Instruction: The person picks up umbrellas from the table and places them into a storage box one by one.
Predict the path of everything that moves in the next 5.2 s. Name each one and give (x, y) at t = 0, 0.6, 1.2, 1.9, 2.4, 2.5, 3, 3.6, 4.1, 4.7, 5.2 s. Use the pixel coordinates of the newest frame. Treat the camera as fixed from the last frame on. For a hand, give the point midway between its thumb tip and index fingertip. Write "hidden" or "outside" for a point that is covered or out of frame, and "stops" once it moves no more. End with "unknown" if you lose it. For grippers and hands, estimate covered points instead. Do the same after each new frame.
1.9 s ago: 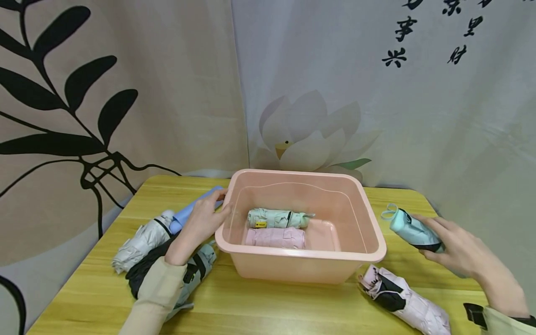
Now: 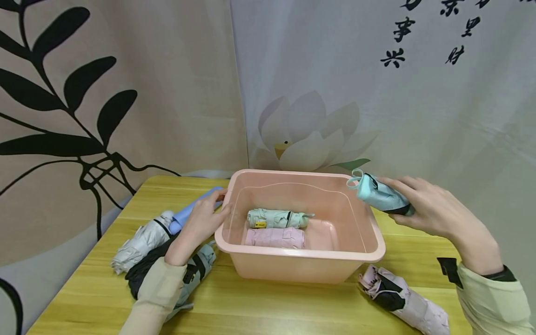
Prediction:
light teal folded umbrella with black patch: (394, 201) (376, 194) (356, 188) (323, 184) (299, 191) (292, 195) (277, 212) (271, 237) (270, 239) hidden hidden
right hand: (380, 199) (364, 191) (344, 185) (309, 183) (284, 191) (278, 196) (268, 214) (262, 239) (260, 240) (263, 236) (282, 218)

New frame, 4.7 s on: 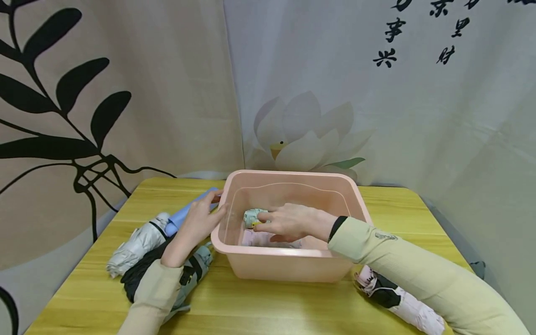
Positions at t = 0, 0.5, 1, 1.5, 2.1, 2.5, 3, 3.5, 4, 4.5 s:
pink folded umbrella with black patch: (399, 300) (399, 300) (399, 300) (399, 300) (399, 300) (399, 300) (399, 296) (402, 295) (411, 284) (419, 272)
right hand: (259, 236) (277, 218) (311, 209) (359, 217) (369, 265) (366, 285) (372, 289) (377, 284) (384, 272) (393, 258)

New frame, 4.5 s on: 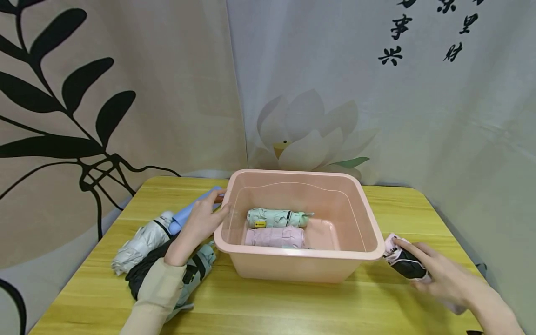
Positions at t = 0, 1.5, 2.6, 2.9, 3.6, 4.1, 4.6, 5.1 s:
pink folded umbrella with black patch: (424, 274) (429, 242) (408, 213) (401, 206) (373, 188) (347, 183) (323, 181) (301, 186)
right hand: (397, 259) (407, 230) (387, 203) (380, 196) (354, 181) (328, 178) (304, 177) (283, 184)

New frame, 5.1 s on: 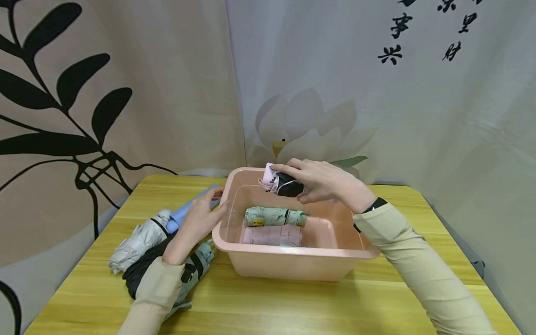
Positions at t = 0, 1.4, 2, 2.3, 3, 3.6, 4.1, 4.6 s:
pink folded umbrella with black patch: (300, 185) (278, 207) (276, 213) (276, 216) stops
right hand: (282, 183) (260, 212) (257, 216) (258, 218) (261, 210) (303, 188) (351, 197) (359, 201)

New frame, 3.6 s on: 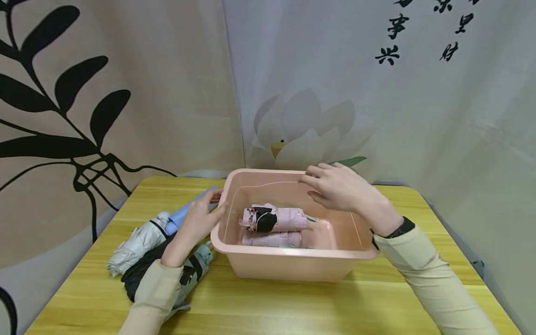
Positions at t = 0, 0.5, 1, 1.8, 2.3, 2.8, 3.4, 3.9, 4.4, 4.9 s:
white folded umbrella with black strap: (140, 243) (140, 243) (140, 243) (140, 243) (140, 243) (141, 244) (141, 244) (141, 244) (142, 240) (143, 232)
left hand: (222, 196) (223, 196) (222, 196) (170, 207) (150, 226) (149, 230) (150, 232) (150, 232) (149, 227) (150, 221)
right hand: (301, 189) (349, 198) (357, 201) stops

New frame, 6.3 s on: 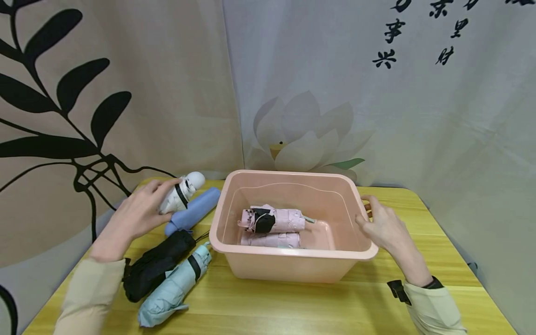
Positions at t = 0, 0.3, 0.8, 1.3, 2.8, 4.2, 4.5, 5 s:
white folded umbrella with black strap: (170, 202) (182, 196) (206, 189) (233, 184) (284, 181) (287, 197) (283, 203) (280, 205)
left hand: (174, 198) (183, 192) (210, 189) (234, 187) (287, 182) (292, 196) (287, 201) (283, 191)

